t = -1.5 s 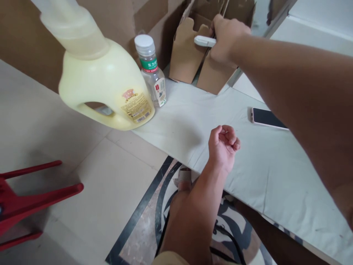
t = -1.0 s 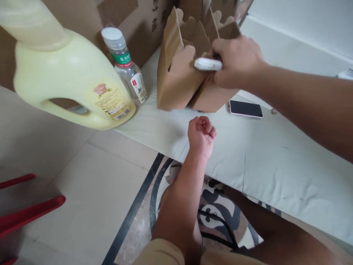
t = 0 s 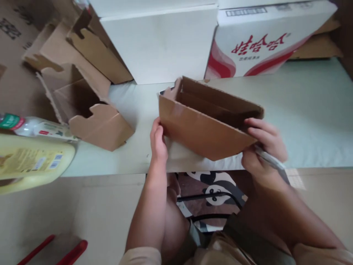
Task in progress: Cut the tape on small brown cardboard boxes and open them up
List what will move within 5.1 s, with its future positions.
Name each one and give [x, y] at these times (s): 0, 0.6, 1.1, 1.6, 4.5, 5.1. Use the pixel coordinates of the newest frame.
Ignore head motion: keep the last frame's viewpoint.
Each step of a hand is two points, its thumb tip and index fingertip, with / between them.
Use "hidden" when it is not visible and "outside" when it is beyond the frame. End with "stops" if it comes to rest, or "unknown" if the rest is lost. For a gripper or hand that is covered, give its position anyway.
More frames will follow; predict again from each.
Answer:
small brown cardboard box: [208, 119] [238, 133] [278, 145] [280, 153] [239, 139] [250, 138]
white utility knife: [271, 162] [340, 163] outside outside [301, 158] [302, 155]
left hand: [158, 125]/[166, 117] [193, 148]/[177, 123] [230, 181]/[204, 156] [216, 177]/[200, 165] unknown
right hand: [247, 141]/[244, 131] [296, 146]/[288, 147] [326, 149]/[318, 156] outside/[322, 140] [275, 148]/[264, 150] [275, 143]/[264, 146]

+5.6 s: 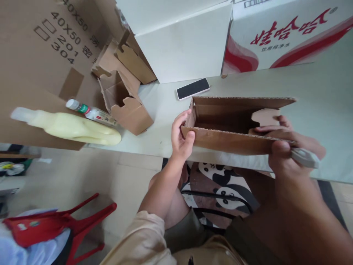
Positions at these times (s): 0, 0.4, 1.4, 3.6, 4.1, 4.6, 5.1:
small brown cardboard box: [234, 125] [229, 128] [228, 126] [218, 127] [218, 127] [219, 126] [220, 129]
white utility knife: [303, 158] [307, 166] [286, 129] [328, 154] [315, 162] [289, 179] [345, 176]
left hand: [192, 136]/[188, 115] [189, 144]/[191, 135] [193, 133]/[184, 112] [208, 131]/[216, 120] [208, 132]/[216, 119] [208, 132]/[216, 120] [207, 133]/[211, 116]
right hand: [274, 143]/[261, 146] [276, 157]/[256, 149] [258, 133]/[286, 98] [325, 141]/[277, 139] [271, 151]/[277, 146] [258, 166]/[252, 171] outside/[342, 181]

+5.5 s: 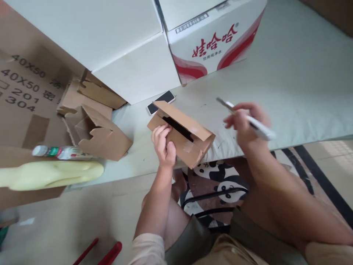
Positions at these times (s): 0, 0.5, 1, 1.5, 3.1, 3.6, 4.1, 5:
small brown cardboard box: [182, 134] [168, 135] [181, 126] [179, 121] hidden [193, 154] [170, 127] hidden
white utility knife: [248, 120] [197, 143] [206, 129] [225, 116] [218, 126] stops
right hand: [237, 107]/[229, 110] [194, 159]/[184, 140] [201, 140]/[196, 125] [214, 135]/[210, 119] [231, 111]/[224, 117] [213, 127]/[215, 127] [213, 118]/[213, 122] unknown

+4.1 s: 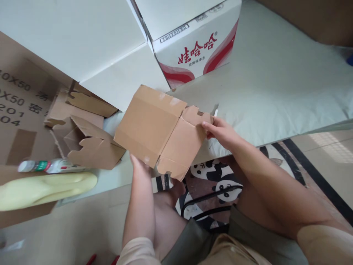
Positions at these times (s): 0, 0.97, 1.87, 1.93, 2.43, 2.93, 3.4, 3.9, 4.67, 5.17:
small brown cardboard box: [162, 132] hidden [257, 34] stops
small brown cardboard box: [87, 144] [87, 144] [87, 144] [87, 144] [89, 142] [154, 161] [182, 166] [166, 143] [150, 143] [150, 112]
left hand: [129, 138]/[141, 136] [140, 129]/[151, 134] [118, 145]/[131, 149] [111, 150]/[124, 154] [65, 189]/[90, 184] [82, 168]/[93, 158] [126, 158]/[146, 161] [128, 150]/[133, 141] [115, 144]/[119, 138] unknown

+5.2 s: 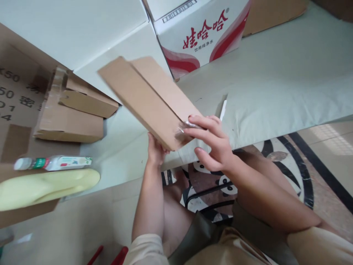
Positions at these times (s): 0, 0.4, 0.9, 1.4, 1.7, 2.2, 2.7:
small brown cardboard box: [154, 102] [169, 114] [177, 116] [175, 114] stops
white utility knife: [223, 109] [223, 109] [223, 113] [218, 103] [197, 165] [190, 160] [190, 160]
right hand: [195, 149]/[180, 136] [194, 140]/[183, 139] [217, 124]/[219, 117] [202, 147]/[209, 119] [189, 163]/[188, 171] [185, 165]/[179, 166] [182, 167]/[179, 169]

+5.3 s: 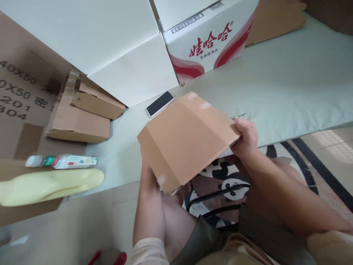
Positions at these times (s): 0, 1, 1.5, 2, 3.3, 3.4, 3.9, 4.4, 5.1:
small brown cardboard box: [188, 141] [183, 165] [190, 131] [194, 117] [270, 15] [270, 15] [270, 15] hidden hidden
small brown cardboard box: [77, 119] [77, 119] [77, 119] [77, 119] [77, 119] [77, 119] [77, 119] [83, 124] [122, 126]
right hand: [234, 120]/[240, 135] [214, 123]/[208, 121] [228, 108]/[212, 114] [226, 118]/[224, 118] [257, 80]/[254, 81] [251, 90]/[248, 91] [184, 118]/[183, 117] [76, 146]/[65, 144] [118, 147]/[123, 149]

